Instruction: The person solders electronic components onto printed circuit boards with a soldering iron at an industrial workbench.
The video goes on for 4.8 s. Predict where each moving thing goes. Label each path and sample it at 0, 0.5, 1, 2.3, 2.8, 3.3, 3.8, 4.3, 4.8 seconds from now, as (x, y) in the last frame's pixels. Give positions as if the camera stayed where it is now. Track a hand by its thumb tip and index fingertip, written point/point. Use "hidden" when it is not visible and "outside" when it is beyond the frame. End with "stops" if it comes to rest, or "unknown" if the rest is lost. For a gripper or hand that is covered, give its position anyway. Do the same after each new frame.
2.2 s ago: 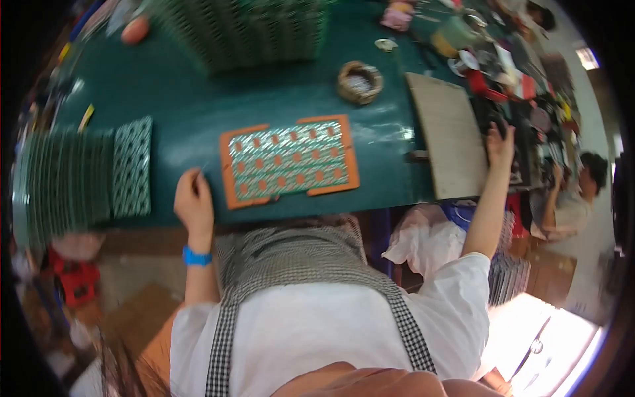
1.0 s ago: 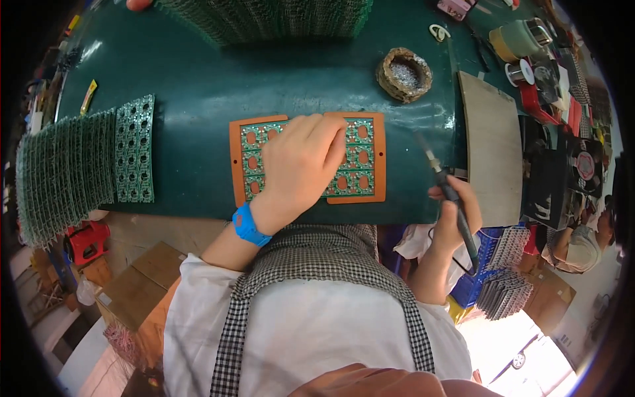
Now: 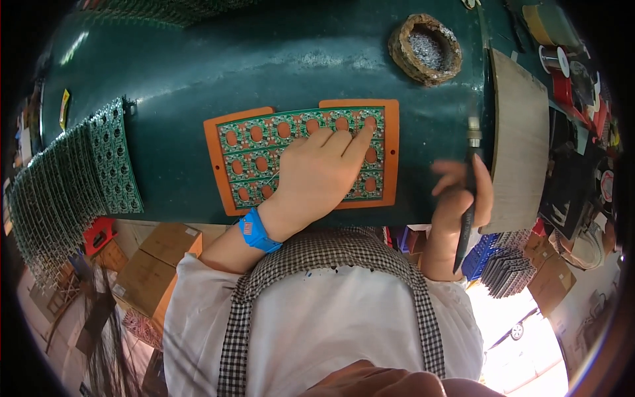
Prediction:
black-handled soldering iron: (471, 179) (504, 274) (448, 212) (458, 186) (437, 182) (431, 191) (433, 216) (421, 214) (421, 238)
left hand: (348, 154)/(367, 125) (361, 142)/(380, 119) (319, 175)/(337, 155) (352, 135)/(354, 125) (357, 135)/(365, 119) (359, 140)/(371, 121) (351, 164)/(361, 150) (356, 171)/(369, 153) (358, 195)/(364, 181)
right hand: (463, 204)/(466, 150) (527, 263)/(530, 253) (428, 184)/(438, 194) (454, 186)/(462, 163) (433, 167)/(435, 163) (423, 176)/(424, 166) (437, 207)/(435, 198) (423, 206)/(422, 198) (424, 230)/(422, 221)

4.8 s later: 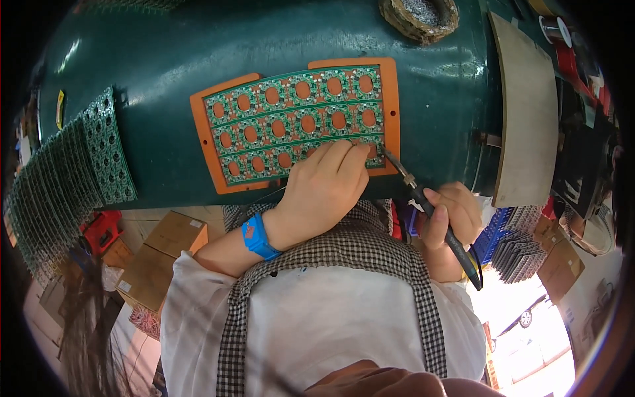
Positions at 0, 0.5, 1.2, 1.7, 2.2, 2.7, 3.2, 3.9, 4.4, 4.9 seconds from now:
black-handled soldering iron: (431, 211) (419, 220) (421, 215) (428, 206) (423, 191) (429, 164) (427, 158) (413, 188) (410, 192) (411, 201)
thin solder wire: (375, 149) (359, 158) (358, 153) (358, 143) (357, 124) (355, 93) (346, 88) (346, 121) (347, 119) (349, 134)
left hand: (359, 166)/(365, 150) (343, 171)/(346, 164) (340, 163)/(345, 158) (341, 155)/(345, 149) (344, 140)/(343, 134) (340, 108)/(342, 96) (333, 106)/(333, 95) (333, 138)/(330, 130) (337, 133)/(333, 127) (339, 142)/(337, 136)
right hand: (434, 203)/(431, 193) (422, 213)/(418, 201) (425, 209)/(421, 198) (432, 194)/(428, 185) (423, 176)/(420, 167) (431, 151)/(428, 142) (430, 147)/(426, 133) (415, 181)/(413, 169) (411, 184)/(409, 173) (416, 193)/(414, 182)

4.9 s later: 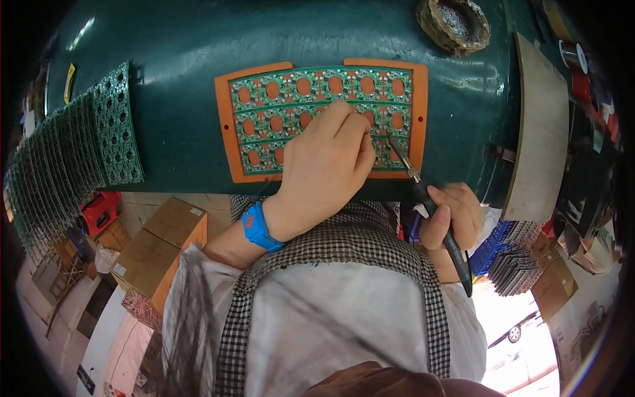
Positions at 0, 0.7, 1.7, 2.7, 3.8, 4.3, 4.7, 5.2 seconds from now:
black-handled soldering iron: (431, 206) (430, 203) (426, 220) (403, 220) (426, 170) (421, 160) (407, 154) (416, 188)
thin solder wire: (376, 134) (378, 123) (377, 148) (362, 156) (355, 93) (362, 93) (347, 83) (347, 113)
left hand: (365, 141)/(364, 135) (362, 136)/(363, 130) (364, 154)/(367, 148) (345, 170)/(347, 163) (340, 112)/(339, 105) (348, 108)/(353, 99) (332, 95)/(336, 87) (337, 127)/(335, 120)
right hand: (436, 199)/(435, 188) (431, 191)/(431, 180) (428, 209)/(427, 201) (409, 213)/(407, 204) (431, 161)/(428, 151) (420, 153)/(417, 144) (407, 140)/(406, 134) (422, 177)/(419, 167)

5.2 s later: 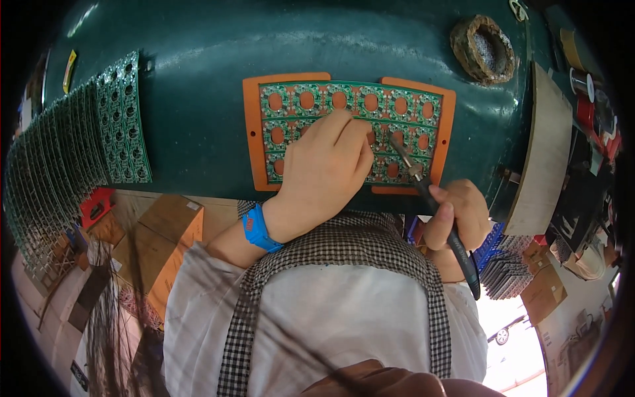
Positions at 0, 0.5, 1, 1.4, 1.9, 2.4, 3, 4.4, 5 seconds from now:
black-handled soldering iron: (436, 207) (425, 221) (415, 239) (399, 237) (409, 212) (423, 192) (411, 180) (415, 170) (426, 160)
thin solder wire: (377, 130) (375, 150) (369, 168) (357, 170) (357, 139) (358, 114) (353, 100) (341, 109) (335, 119)
left hand: (365, 143)/(365, 136) (359, 163)/(359, 155) (356, 177)/(353, 173) (347, 179)/(344, 175) (346, 152)/(346, 143) (345, 122)/(346, 111) (336, 108)/(339, 97) (325, 121)/(328, 110) (320, 135)/(324, 123)
right hand: (442, 197)/(440, 188) (429, 217)/(427, 207) (418, 234)/(417, 224) (400, 228)/(399, 221) (410, 199)/(410, 191) (423, 181)/(423, 172) (410, 166)/(409, 157) (412, 153)/(412, 144) (416, 140)/(418, 132)

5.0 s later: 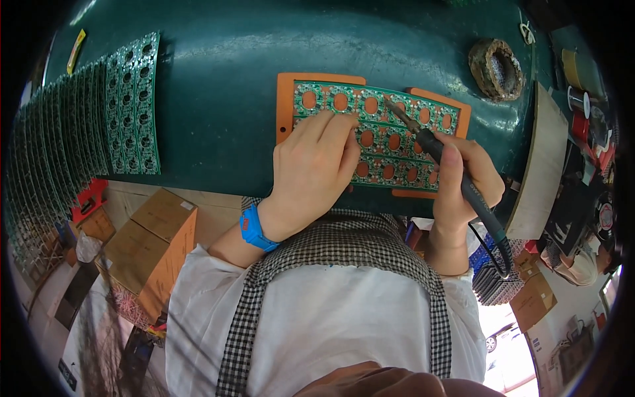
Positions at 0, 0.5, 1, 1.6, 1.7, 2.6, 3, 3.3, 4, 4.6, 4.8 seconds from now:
black-handled soldering iron: (446, 164) (426, 207) (424, 225) (408, 236) (413, 240) (421, 228) (416, 211) (417, 214) (422, 197) (405, 180) (416, 184)
thin solder wire: (363, 121) (373, 133) (368, 154) (369, 163) (356, 167) (337, 163) (348, 140) (357, 141) (355, 119) (361, 110) (356, 102)
left hand: (346, 135)/(353, 124) (357, 149)/(362, 138) (350, 162)/(357, 152) (347, 178)/(355, 168) (341, 181)/(346, 170) (322, 174)/(325, 166) (329, 150)/(333, 143) (341, 152)/(343, 143) (337, 132)/(339, 124) (347, 121)/(351, 112) (334, 118)/(338, 108)
right hand: (438, 145)/(440, 138) (429, 198)/(428, 191) (429, 216)/(429, 207) (409, 228)/(408, 221) (416, 235)/(417, 226) (423, 219)/(423, 211) (414, 197)/(416, 190) (418, 207)/(420, 198) (424, 189)/(424, 181) (408, 172)/(407, 164) (417, 173)/(418, 164)

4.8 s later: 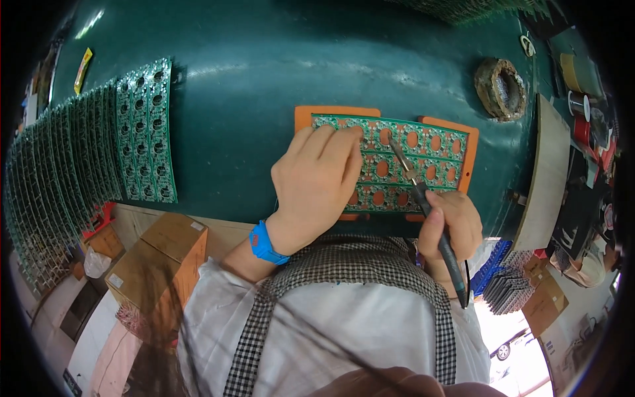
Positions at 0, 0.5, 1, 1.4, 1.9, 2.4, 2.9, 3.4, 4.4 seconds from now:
black-handled soldering iron: (429, 211) (414, 199) (405, 229) (422, 239) (413, 262) (420, 237) (403, 261) (402, 263) (395, 256)
thin solder wire: (370, 133) (365, 130) (361, 162) (354, 183) (360, 193) (374, 171) (359, 190) (356, 190) (325, 185)
left hand: (349, 150)/(353, 140) (351, 142)/(355, 136) (353, 173)/(351, 170) (343, 190)/(343, 185) (343, 201)/(349, 194) (360, 179)/(366, 172) (345, 198)/(348, 192) (342, 203)/(340, 199) (309, 190)/(308, 186)
right hand: (429, 201)/(431, 192) (414, 191)/(413, 184) (410, 223)/(408, 214) (426, 232)/(425, 222) (419, 255)/(418, 248) (422, 226)/(421, 220) (409, 253)/(408, 248) (404, 254)/(404, 246) (401, 251)/(401, 243)

